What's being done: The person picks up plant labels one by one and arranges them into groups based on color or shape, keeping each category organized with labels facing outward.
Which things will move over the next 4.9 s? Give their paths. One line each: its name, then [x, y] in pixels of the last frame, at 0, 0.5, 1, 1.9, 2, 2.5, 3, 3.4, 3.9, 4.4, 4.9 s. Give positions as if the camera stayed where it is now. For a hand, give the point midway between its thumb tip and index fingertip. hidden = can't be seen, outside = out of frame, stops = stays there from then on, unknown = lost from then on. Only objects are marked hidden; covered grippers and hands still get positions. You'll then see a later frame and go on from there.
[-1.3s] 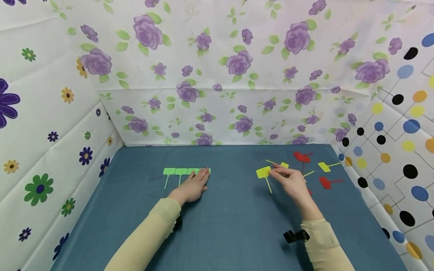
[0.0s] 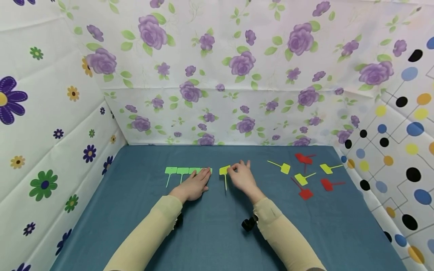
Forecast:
yellow plant label: [224, 171] [219, 171] [218, 171] [216, 171] [216, 171] [216, 171] [216, 172] [216, 172] [217, 172] [221, 173] [221, 173]

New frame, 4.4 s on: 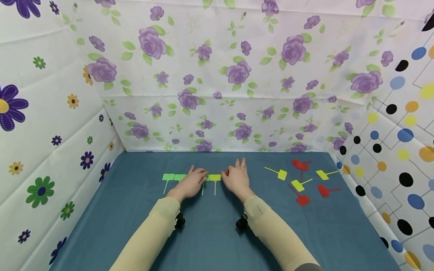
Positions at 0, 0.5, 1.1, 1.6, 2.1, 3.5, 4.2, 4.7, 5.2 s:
left hand: [206, 175] [210, 175] [218, 182] stops
right hand: [222, 175] [224, 174] [234, 176] [237, 178] [245, 175] [281, 173] stops

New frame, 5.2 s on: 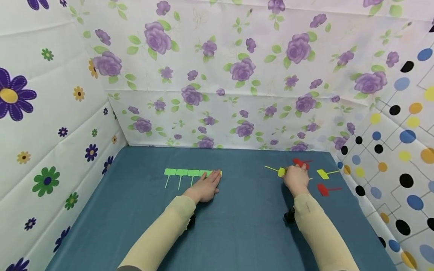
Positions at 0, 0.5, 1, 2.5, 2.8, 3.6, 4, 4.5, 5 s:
yellow plant label: [281, 172] [280, 172] [282, 171] [276, 161] [260, 162] [240, 166] [237, 171] [233, 173] [232, 174]
right hand: [280, 173] [280, 172] [282, 172] [274, 162] [261, 165] [243, 167] [240, 168] [235, 168] [234, 169]

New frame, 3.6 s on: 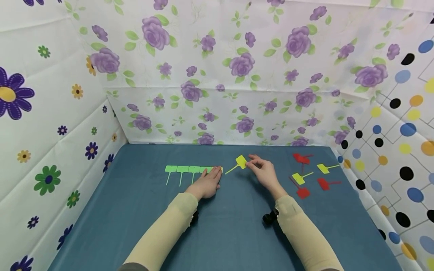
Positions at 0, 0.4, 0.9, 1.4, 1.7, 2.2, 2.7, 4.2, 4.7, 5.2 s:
yellow plant label: [241, 162] [237, 168] [234, 169] [233, 171] [232, 171] [229, 170] [229, 170] [228, 171] [228, 170] [232, 170]
right hand: [243, 163] [240, 164] [235, 164] stops

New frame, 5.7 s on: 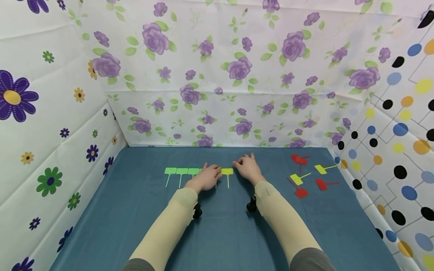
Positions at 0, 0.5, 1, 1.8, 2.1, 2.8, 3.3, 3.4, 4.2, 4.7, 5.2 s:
left hand: [220, 170] [222, 169] [230, 174] [229, 176] stops
right hand: [232, 163] [234, 164] [241, 163] [243, 164] [246, 164] [278, 166] [292, 174] stops

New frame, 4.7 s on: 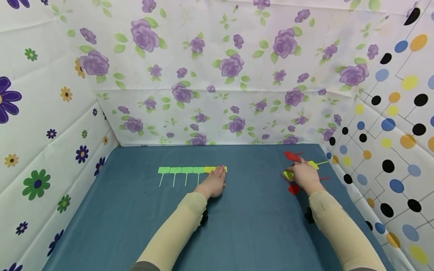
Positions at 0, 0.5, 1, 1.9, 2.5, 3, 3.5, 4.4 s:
yellow plant label: [288, 175] [289, 176] [289, 175] [296, 175] [289, 168] [258, 166] [242, 167] [234, 169]
right hand: [286, 174] [286, 173] [287, 173] [295, 173] [289, 167] [259, 163] [244, 165] [236, 166]

